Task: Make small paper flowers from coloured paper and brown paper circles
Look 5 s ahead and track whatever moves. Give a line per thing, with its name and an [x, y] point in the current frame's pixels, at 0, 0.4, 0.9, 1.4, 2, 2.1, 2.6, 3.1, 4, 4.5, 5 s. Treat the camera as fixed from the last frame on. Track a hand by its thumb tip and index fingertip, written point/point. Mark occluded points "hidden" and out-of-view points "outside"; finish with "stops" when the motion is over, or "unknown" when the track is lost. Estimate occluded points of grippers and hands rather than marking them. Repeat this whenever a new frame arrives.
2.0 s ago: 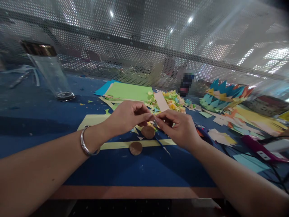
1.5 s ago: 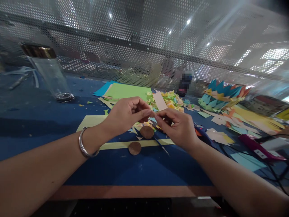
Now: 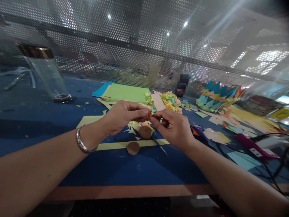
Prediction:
small orange paper flower: [149, 114] [150, 114] [149, 115] [149, 115] [149, 114] [150, 113] [150, 114] [148, 113] [147, 113] [151, 119] [152, 120]
blue hot glue gun: [199, 133] [199, 133] [199, 133] [199, 133] [199, 133] [199, 133] [199, 133] [199, 133] [195, 128] [212, 124] [204, 124]
left hand: [151, 112]/[152, 113] [152, 115]/[153, 112] [150, 115]/[152, 113] [149, 114]/[150, 110] [149, 114]/[149, 107] [149, 113]/[149, 106] [148, 114]/[148, 106] [146, 112]/[146, 105] [144, 111]/[145, 111] [149, 117]/[148, 117] [149, 117]/[149, 117]
right hand: [153, 119]/[153, 120] [152, 119]/[152, 121] [153, 120]/[152, 120] [154, 121]/[153, 123] [155, 119]/[154, 121] [156, 119]/[155, 121] [155, 119]/[154, 121] [155, 119]/[154, 119] [201, 131]/[203, 133] [217, 127]/[206, 130] [201, 129]/[196, 137]

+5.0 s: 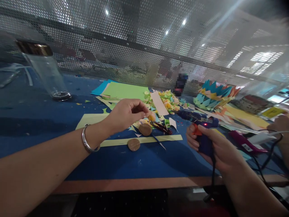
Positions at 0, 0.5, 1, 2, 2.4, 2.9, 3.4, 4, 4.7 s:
small orange paper flower: [152, 117] [152, 123] [152, 124] [152, 123] [152, 120] [149, 115] [150, 114] [151, 115] [151, 116]
blue hot glue gun: [201, 121] [184, 128] [182, 131] [185, 131] [203, 118] [191, 122] [192, 124] [195, 128] [195, 128]
left hand: [149, 114]/[149, 114] [150, 119]/[150, 120] [149, 120]/[151, 121] [145, 121]/[151, 122] [150, 117]/[148, 116] [146, 115]/[146, 114] [149, 113]/[145, 113] [152, 117]/[148, 118] [153, 120]/[149, 119]
right hand: [197, 126]/[193, 133] [177, 136]/[184, 148] [175, 139]/[174, 142] [178, 139]/[175, 142] [193, 126]/[209, 140] [192, 126]/[193, 124] [155, 122]/[159, 124] [154, 120]/[155, 124] [154, 121]/[154, 124]

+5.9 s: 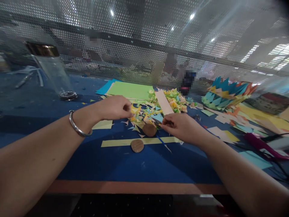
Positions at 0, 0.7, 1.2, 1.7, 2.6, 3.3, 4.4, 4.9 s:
brown paper circle: [149, 130] [149, 130] [156, 110] [161, 112] [129, 110] [129, 110] hidden hidden
pale yellow paper sheet: [102, 124] [102, 124] [102, 124] [102, 124] [102, 124] [95, 122] [139, 121] [144, 121]
small dark snips: hidden [163, 124] [170, 129] [167, 128] [161, 126] [166, 126] [166, 108] [166, 108]
left hand: [135, 117]/[126, 118] [152, 136]/[148, 125] [154, 112]/[153, 110] unknown
right hand: [163, 126]/[166, 129] [165, 125]/[169, 128] [162, 119]/[162, 117] [155, 122]/[157, 120] [157, 126]/[159, 129] [164, 128]/[166, 128] [164, 114]/[165, 109] [161, 113]/[163, 116]

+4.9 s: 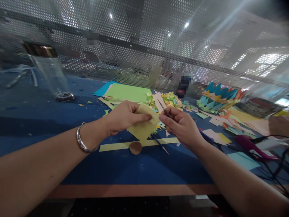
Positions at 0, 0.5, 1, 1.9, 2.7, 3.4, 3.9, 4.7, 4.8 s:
pale yellow paper sheet: [143, 124] [141, 119] [140, 119] [140, 122] [141, 124] [141, 128] stops
small dark snips: [164, 112] [163, 112] [160, 115] [159, 117] [159, 117] stops
left hand: [155, 119]/[153, 118] [151, 113]/[151, 113] [151, 113]/[150, 114] [151, 115]/[150, 116] [153, 120]/[152, 119] [154, 122]/[153, 124] [155, 122]/[153, 125] [155, 122]/[153, 125] [154, 120]/[153, 123]
right hand: [159, 116]/[162, 119] [164, 115]/[163, 121] [161, 118]/[164, 126] [160, 119]/[166, 129] [160, 120]/[167, 131] stops

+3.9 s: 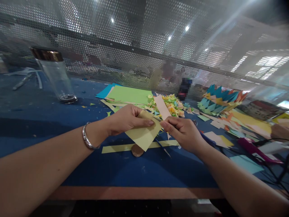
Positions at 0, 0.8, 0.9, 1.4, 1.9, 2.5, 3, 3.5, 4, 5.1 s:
pale yellow paper sheet: [144, 131] [145, 132] [144, 131] [147, 133] [146, 129] [146, 129] [150, 135] [150, 136] stops
left hand: [158, 124]/[156, 126] [158, 123]/[155, 127] [157, 122]/[155, 124] [157, 125]/[156, 127] [156, 119]/[155, 122] [155, 120]/[155, 123] [160, 124]/[159, 127] [161, 125]/[159, 128] [161, 126]/[160, 129] [162, 128]/[159, 130]

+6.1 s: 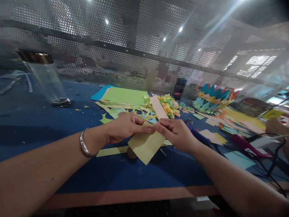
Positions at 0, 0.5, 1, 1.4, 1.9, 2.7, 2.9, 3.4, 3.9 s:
pale yellow paper sheet: [146, 145] [123, 135] [98, 129] stops
small dark snips: [152, 124] [157, 121] [161, 119] [161, 118] [162, 117] [155, 131] [151, 135] stops
tiny yellow paper cutout: hidden hidden hidden hidden [145, 130] [148, 115] [148, 115] [151, 119] [154, 117]
left hand: [157, 131]/[154, 136] [137, 128]/[137, 128] [112, 121]/[116, 122] [140, 120]/[141, 120] [144, 131]/[144, 132] [151, 114]/[148, 115] [151, 113]/[148, 116] [153, 117]/[151, 118] [155, 121]/[155, 121]
right hand: [153, 126]/[165, 135] [157, 121]/[166, 133] [160, 117]/[165, 129] [160, 116]/[165, 127] [159, 116]/[166, 127] [153, 132]/[160, 131] [153, 130]/[157, 124] [154, 128]/[149, 127] [157, 120]/[156, 122]

